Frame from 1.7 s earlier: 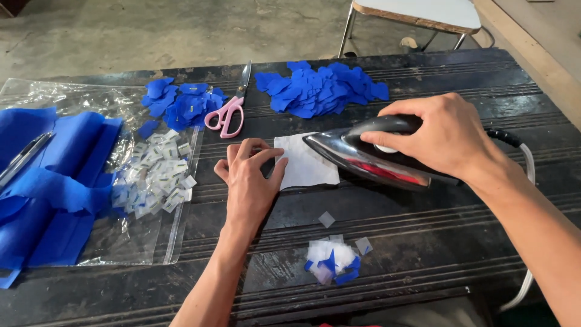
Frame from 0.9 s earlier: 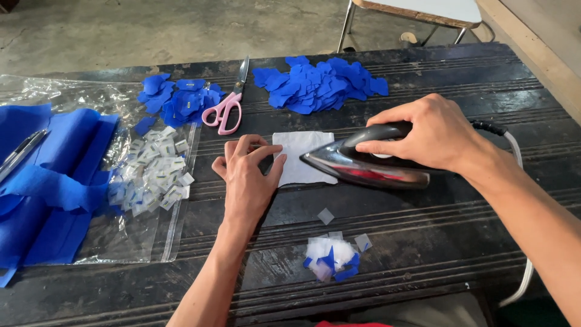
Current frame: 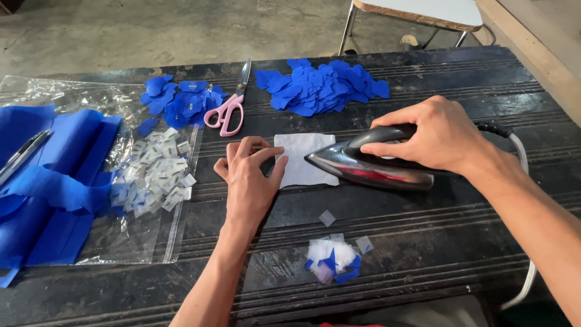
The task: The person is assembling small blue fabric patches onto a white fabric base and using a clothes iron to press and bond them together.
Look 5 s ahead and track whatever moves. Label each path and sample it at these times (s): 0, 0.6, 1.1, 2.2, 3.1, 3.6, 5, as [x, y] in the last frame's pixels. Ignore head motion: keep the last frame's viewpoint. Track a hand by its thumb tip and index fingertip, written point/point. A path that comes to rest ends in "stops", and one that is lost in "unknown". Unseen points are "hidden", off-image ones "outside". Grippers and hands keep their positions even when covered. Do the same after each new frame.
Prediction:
black and chrome clothes iron: [376, 160] [373, 158] [371, 164] [410, 79] [427, 78] [422, 83] [422, 83]
white fabric square: [306, 160] [306, 160] [306, 160] [306, 160] [306, 160] [306, 160] [302, 145]
left hand: [286, 161]/[285, 155] [287, 161]/[285, 155] [287, 161]/[285, 155] [285, 161]/[285, 155] [285, 160]/[285, 155] [300, 163]/[288, 149] [289, 154]/[288, 155]
right hand: [369, 151]/[375, 129] [366, 149]/[374, 126] [365, 154]/[372, 132] [430, 60]/[445, 65] [463, 78]/[455, 89] [414, 119]/[429, 115] [319, 166]/[308, 161]

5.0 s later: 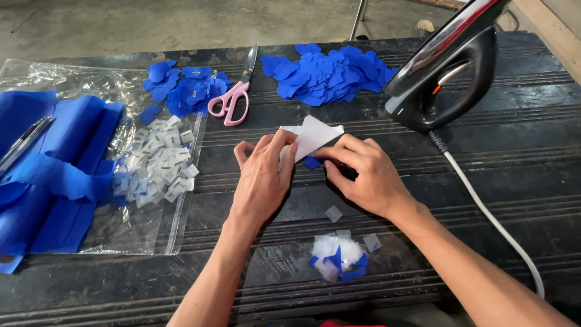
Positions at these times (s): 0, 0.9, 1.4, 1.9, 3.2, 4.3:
white fabric square: [310, 137] [279, 128] [269, 122] stops
left hand: [296, 146]/[295, 147] [300, 142]/[282, 136] [296, 139]/[272, 131] [313, 169]/[308, 146] stops

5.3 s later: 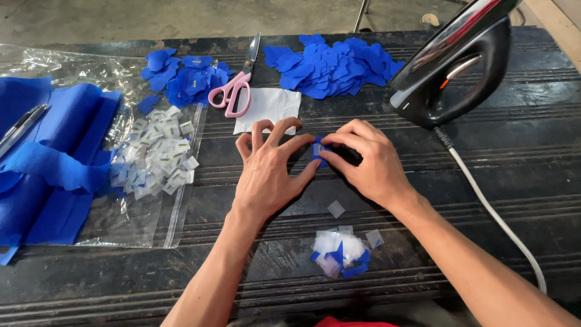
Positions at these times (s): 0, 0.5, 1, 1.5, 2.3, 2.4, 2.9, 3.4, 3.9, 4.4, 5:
clear label backing film: [318, 150] [318, 150] [319, 150] [338, 202] [336, 212] [338, 221] stops
clear label backing film: [336, 209] [336, 209] [336, 209] [336, 209] [341, 219] [342, 228] [345, 231] hidden hidden hidden hidden
left hand: [315, 165]/[312, 143] [317, 165]/[312, 143] [318, 165]/[312, 143] [315, 164]/[312, 144] [306, 156]/[310, 133] [306, 153]/[307, 121] [308, 156]/[303, 139] [308, 152]/[312, 146] [318, 160]/[322, 139] [312, 149]/[314, 128] [319, 154]/[317, 126]
right hand: [321, 150]/[322, 142] [321, 151]/[321, 142] [324, 149]/[323, 147] [341, 197]/[346, 191] [333, 203]/[339, 189] [339, 219]/[344, 193] [332, 211]/[350, 188] [323, 153]/[323, 127] [323, 151]/[327, 149] [325, 145]/[327, 146] [324, 151]/[327, 149]

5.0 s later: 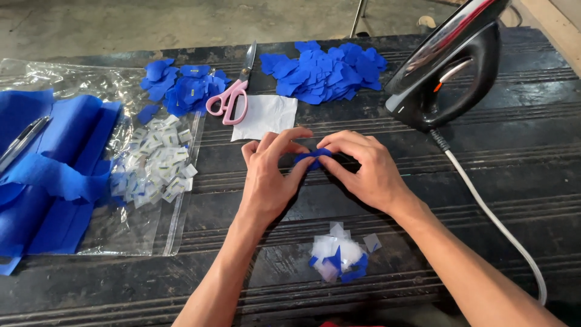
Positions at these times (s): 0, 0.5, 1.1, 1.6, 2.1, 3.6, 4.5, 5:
small blue fabric patch: [313, 158] [315, 156] [315, 156] [314, 157] [301, 141] [196, 87] stops
small blue fabric patch: hidden hidden hidden hidden hidden [340, 104] [312, 152] [311, 153]
left hand: [315, 161]/[311, 133] [312, 158]/[308, 130] [308, 153]/[306, 129] [313, 160]/[307, 131] [292, 141]/[291, 136] [285, 141]/[292, 128] [309, 162]/[307, 151] [307, 160]/[304, 151]
right hand: [320, 157]/[323, 155] [321, 153]/[321, 153] [322, 151]/[325, 155] [319, 156]/[323, 157] [323, 149]/[325, 157] [323, 145]/[336, 120] [320, 155]/[323, 148] [321, 155]/[321, 148]

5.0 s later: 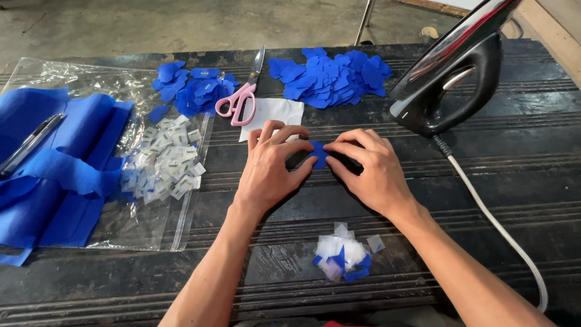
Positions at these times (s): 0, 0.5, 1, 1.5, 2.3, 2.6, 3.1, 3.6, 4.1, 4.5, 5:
translucent iron-on label: hidden hidden hidden hidden hidden hidden hidden hidden hidden [278, 131] [310, 145]
left hand: [313, 161]/[311, 152] [223, 129]/[225, 119] [205, 134]/[197, 137] [191, 140]/[193, 134] [193, 133]/[186, 131] [194, 131]/[190, 129] [192, 141]/[195, 130] [191, 136]/[192, 128] [194, 121]/[199, 114] [283, 135]/[282, 118] [314, 155]/[303, 129]

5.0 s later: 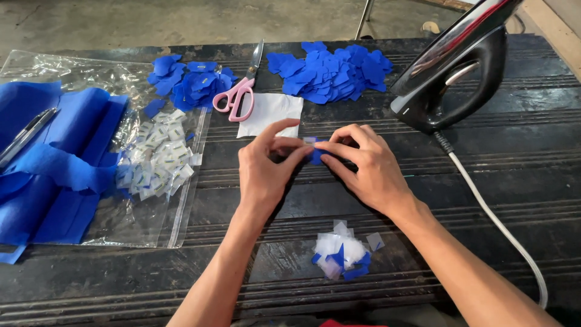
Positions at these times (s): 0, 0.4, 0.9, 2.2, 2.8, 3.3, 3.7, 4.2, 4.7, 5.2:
translucent iron-on label: [310, 141] [309, 139] [308, 137] [319, 150] [320, 151] [325, 144] [325, 145] [332, 140] [315, 149] [315, 148]
left hand: [313, 151]/[302, 124] [307, 150]/[306, 120] [308, 147]/[300, 123] [317, 152]/[319, 143] [319, 154]/[322, 145] [318, 157]/[316, 149] [316, 158]/[313, 149] [314, 157]/[313, 148] [313, 162]/[314, 138] [313, 162]/[311, 130]
right hand: [322, 155]/[320, 147] [323, 156]/[322, 148] [326, 154]/[330, 153] [323, 155]/[321, 145] [324, 158]/[326, 154] [328, 150]/[328, 147] [330, 150]/[327, 146] [337, 149]/[335, 142] [319, 153]/[317, 149] [320, 153]/[316, 140]

